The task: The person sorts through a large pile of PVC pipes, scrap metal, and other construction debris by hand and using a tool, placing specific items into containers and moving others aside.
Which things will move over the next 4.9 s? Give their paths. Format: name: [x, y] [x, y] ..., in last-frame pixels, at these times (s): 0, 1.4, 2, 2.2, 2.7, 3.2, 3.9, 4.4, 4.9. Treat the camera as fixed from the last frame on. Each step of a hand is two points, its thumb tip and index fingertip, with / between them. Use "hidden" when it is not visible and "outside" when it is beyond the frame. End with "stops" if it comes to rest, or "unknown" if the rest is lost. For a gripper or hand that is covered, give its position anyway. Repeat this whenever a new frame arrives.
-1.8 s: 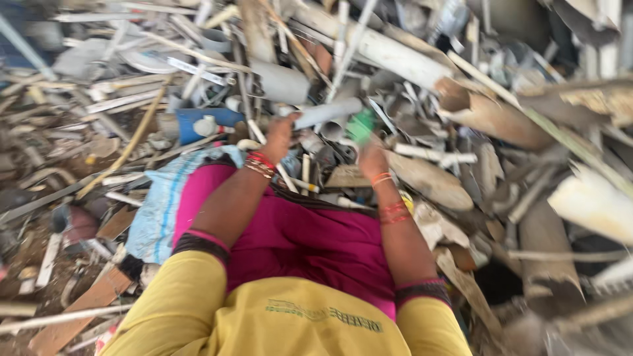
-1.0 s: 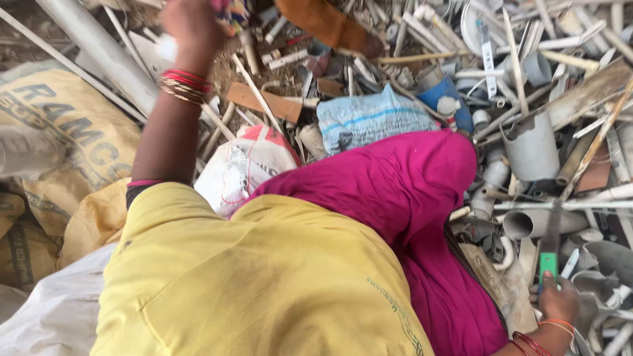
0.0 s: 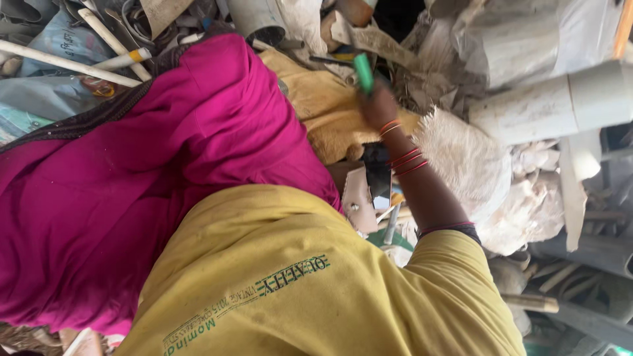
green-handled knife: [358, 54] [332, 39] [324, 3] outside outside outside outside outside outside
beige broken pipe shard: [163, 12] [163, 12] [163, 12] [163, 12] [186, 5] [25, 28] outside outside outside
left hand: [76, 105]/[20, 54] [62, 99]/[5, 47] [82, 97]/[1, 31] [112, 85]/[56, 37] [115, 108]/[78, 70] outside outside outside outside
right hand: [356, 88]/[369, 85] [338, 75]/[350, 77] [310, 37]/[317, 42] outside outside [6, 10]/outside [34, 125]/[13, 95] [17, 130]/[5, 104] [24, 152]/[10, 130]

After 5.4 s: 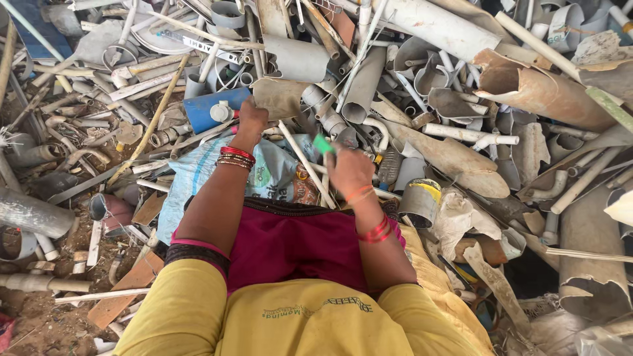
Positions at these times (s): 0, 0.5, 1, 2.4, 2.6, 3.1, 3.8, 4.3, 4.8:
green-handled knife: [315, 133] [330, 118] [335, 117] [345, 116] [342, 115] [347, 98] [296, 113] [287, 118] [294, 105]
beige broken pipe shard: [279, 99] [309, 112] [309, 110] [314, 111] [311, 114] [339, 102] [293, 104] [286, 107] [286, 101]
left hand: [267, 112]/[268, 98] [303, 128]/[301, 125] [301, 130]/[304, 126] [305, 130]/[308, 128] [301, 133]/[302, 130] [308, 146]/[324, 109] [272, 103]/[298, 99] [279, 97]/[288, 95] [288, 98]/[292, 93]
right hand: [329, 155]/[333, 145] [336, 136]/[339, 130] [338, 142]/[341, 134] [346, 137]/[347, 129] [343, 140]/[345, 133] [349, 130]/[355, 117] [310, 146]/[316, 130] [313, 151]/[319, 129] [314, 137]/[319, 121]

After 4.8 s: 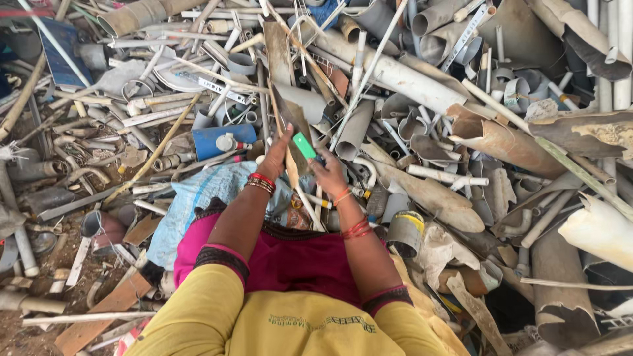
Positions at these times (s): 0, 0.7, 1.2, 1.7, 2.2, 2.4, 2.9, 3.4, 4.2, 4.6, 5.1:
green-handled knife: [294, 132] [301, 157] [299, 161] [301, 171] [317, 183] [303, 164] [297, 161] [320, 137] [316, 150] [312, 160] [301, 150]
beige broken pipe shard: [288, 127] [286, 132] [274, 122] [276, 126] [277, 124] [285, 124] [273, 124] [289, 130] [299, 134] [295, 153] [297, 155]
left hand: [289, 126]/[292, 123] [278, 119]/[282, 118] [270, 113]/[280, 109] [265, 114]/[278, 109] [261, 114]/[278, 106] [272, 118]/[289, 112] [264, 114]/[278, 111] [307, 138]/[286, 134] [284, 135]/[282, 131] [281, 147]/[280, 150] [279, 145]/[278, 136]
right hand: [310, 160]/[315, 147] [315, 182]/[321, 165] [323, 189]/[326, 171] [323, 199]/[326, 174] [339, 212]/[341, 190] [325, 196]/[329, 171] [319, 184]/[323, 173] [324, 179]/[328, 173] [324, 184]/[333, 172] [316, 186]/[324, 184] [308, 182]/[316, 171]

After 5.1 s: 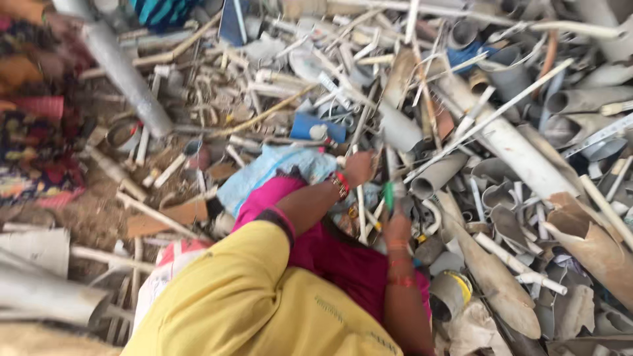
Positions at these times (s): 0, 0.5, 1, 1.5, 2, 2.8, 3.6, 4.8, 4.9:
green-handled knife: [388, 180] [395, 190] [383, 184] [405, 187] [394, 185] [381, 182] [423, 187] hidden hidden
beige broken pipe shard: [381, 183] [378, 187] [394, 180] [386, 172] [390, 171] [397, 165] [402, 165] [367, 167] [351, 168]
left hand: [369, 167]/[372, 159] [373, 163]/[368, 163] [372, 160]/[373, 159] [369, 156]/[367, 158] [356, 155]/[361, 155] [371, 156]/[372, 156] [377, 162]/[377, 158] [351, 149]/[352, 156] [349, 149]/[350, 155]
right hand: [382, 212]/[392, 205] [391, 212]/[400, 208] [387, 215]/[394, 210] [391, 211]/[399, 209] [396, 217]/[406, 212] [388, 214]/[395, 207] [407, 210]/[416, 212] [396, 176]/[395, 176] unknown

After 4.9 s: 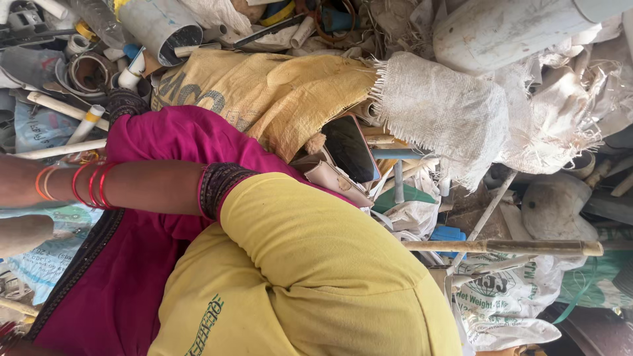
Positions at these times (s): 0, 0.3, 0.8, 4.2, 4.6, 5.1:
green-handled knife: hidden hidden outside [260, 52] [251, 75] [253, 59]
beige broken pipe shard: [22, 233] [41, 147] [28, 114] hidden hidden hidden

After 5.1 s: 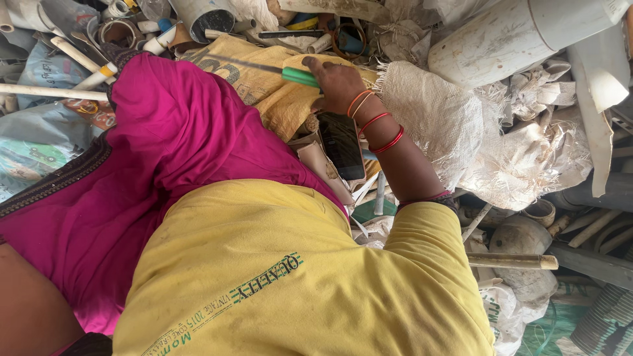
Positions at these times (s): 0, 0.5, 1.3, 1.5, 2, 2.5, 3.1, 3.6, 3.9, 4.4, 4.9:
green-handled knife: [272, 70] [173, 3] [16, 64] outside [17, 86] [4, 80] [38, 39] [63, 10] outside outside outside
beige broken pipe shard: hidden outside outside outside outside outside [67, 41] [61, 59] outside outside outside
right hand: [312, 112]/[307, 60] [207, 40]/[206, 1] [73, 71]/[63, 57] [26, 99]/outside [78, 109]/[93, 94] [62, 111]/[59, 92] [88, 17]/[74, 23] [84, 24]/[72, 30] [85, 18]/[102, 35] [58, 17]/outside outside

